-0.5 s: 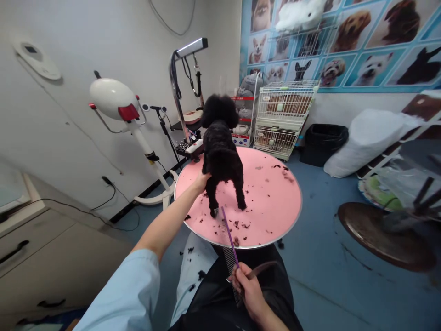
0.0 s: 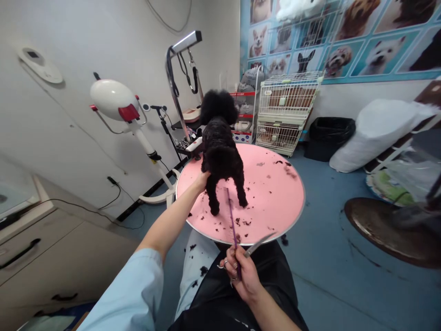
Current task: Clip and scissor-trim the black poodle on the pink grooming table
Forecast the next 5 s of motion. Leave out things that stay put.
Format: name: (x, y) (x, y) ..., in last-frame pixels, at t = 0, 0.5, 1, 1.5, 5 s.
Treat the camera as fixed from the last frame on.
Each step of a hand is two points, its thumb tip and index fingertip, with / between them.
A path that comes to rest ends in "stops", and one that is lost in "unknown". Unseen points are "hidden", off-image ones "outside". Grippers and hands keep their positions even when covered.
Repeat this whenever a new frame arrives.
purple grooming comb: (232, 221) (252, 216) stops
curved steel scissors: (252, 248) (224, 237) (214, 240) (215, 235) (210, 222)
right hand: (237, 247)/(232, 253) (216, 255)/(220, 240) (210, 249)/(211, 238) (209, 251)/(211, 239) (200, 235)/(205, 224)

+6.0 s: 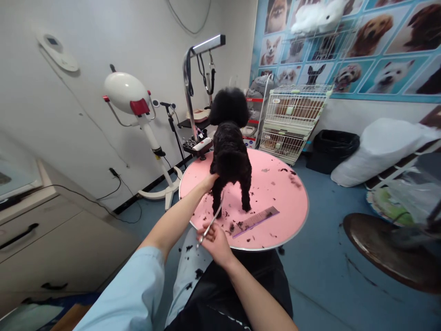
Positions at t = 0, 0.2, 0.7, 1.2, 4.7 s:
curved steel scissors: (209, 227) (204, 242) (204, 237) (203, 235) (244, 226)
right hand: (195, 241)/(202, 229) (194, 259)/(200, 245) (194, 252)/(200, 239) (195, 246)/(200, 234) (237, 236)/(238, 227)

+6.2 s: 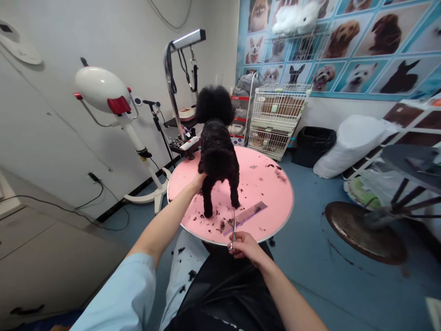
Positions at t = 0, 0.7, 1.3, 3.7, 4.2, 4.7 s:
black poodle: (217, 146) (218, 145) (207, 143) hidden hidden (254, 123)
purple grooming comb: (245, 217) (245, 217) (260, 214) (308, 49) (295, 104) (325, 92)
curved steel scissors: (234, 233) (233, 233) (240, 217) (310, 86) (305, 122) (357, 138)
left hand: (210, 168)/(210, 161) (214, 170)/(211, 162) (184, 148)/(198, 136) unknown
right hand: (230, 247)/(230, 240) (231, 253)/(230, 243) (241, 222)/(250, 219) (305, 70)/(298, 76) (300, 107)/(301, 119) (339, 117)/(331, 116)

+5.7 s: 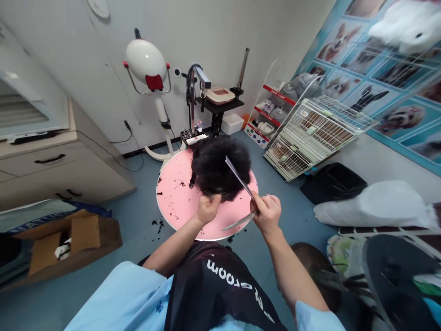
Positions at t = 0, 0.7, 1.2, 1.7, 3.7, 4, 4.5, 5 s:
black poodle: (219, 167) (229, 189) (229, 188) (222, 188) (240, 171) (232, 178) (226, 186) (230, 179)
purple grooming comb: (240, 179) (265, 204) (263, 197) (244, 177) (263, 196) (248, 139) (244, 174) (246, 213)
curved steel scissors: (243, 221) (277, 274) (279, 268) (270, 227) (299, 231) (271, 174) (276, 176) (255, 197)
left hand: (220, 194)/(223, 199) (236, 223)/(240, 219) (232, 223)/(240, 219) (231, 225)/(240, 216) (240, 182)/(250, 182) (227, 193)/(233, 188) (222, 203)/(228, 196) (242, 211)/(231, 197)
right hand: (254, 202)/(248, 193) (276, 233)/(277, 225) (288, 234)/(280, 226) (285, 200)/(269, 194) (300, 207)/(293, 202) (281, 160)/(274, 153) (259, 179)/(255, 186) (252, 211)/(249, 203)

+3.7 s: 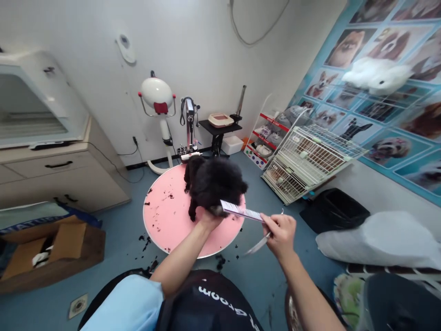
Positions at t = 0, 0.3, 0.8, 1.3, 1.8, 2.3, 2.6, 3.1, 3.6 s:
black poodle: (214, 183) (207, 190) (202, 197) (204, 189) (201, 186) (198, 189) (196, 189) stops
purple grooming comb: (242, 211) (230, 157) (228, 189) (228, 230) (228, 230) (228, 230) (228, 230) hidden hidden
curved steel scissors: (260, 245) (242, 188) (251, 191) (232, 212) (223, 207) (225, 208) (223, 208) (219, 206) (217, 206)
left hand: (212, 193)/(224, 195) (199, 202)/(208, 199) (194, 212)/(203, 208) (209, 220)/(204, 207) (200, 213)/(204, 213) (200, 217)/(206, 215) (199, 218)/(205, 213) (196, 218)/(205, 214) (196, 222)/(204, 213)
right hand: (264, 220)/(256, 214) (250, 175)/(245, 169) (233, 192)/(231, 200) (227, 225)/(227, 218) (237, 228)/(229, 223) (246, 223)/(238, 220) (246, 220)/(237, 217) (242, 218)/(230, 214) (240, 215)/(229, 216)

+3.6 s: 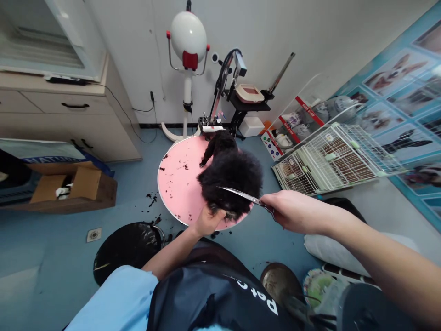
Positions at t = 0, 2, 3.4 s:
left hand: (227, 210)/(234, 201) (230, 214)/(236, 210) (235, 211)/(239, 205)
right hand: (279, 216)/(264, 213) (287, 222)/(279, 220) (278, 210)/(268, 205)

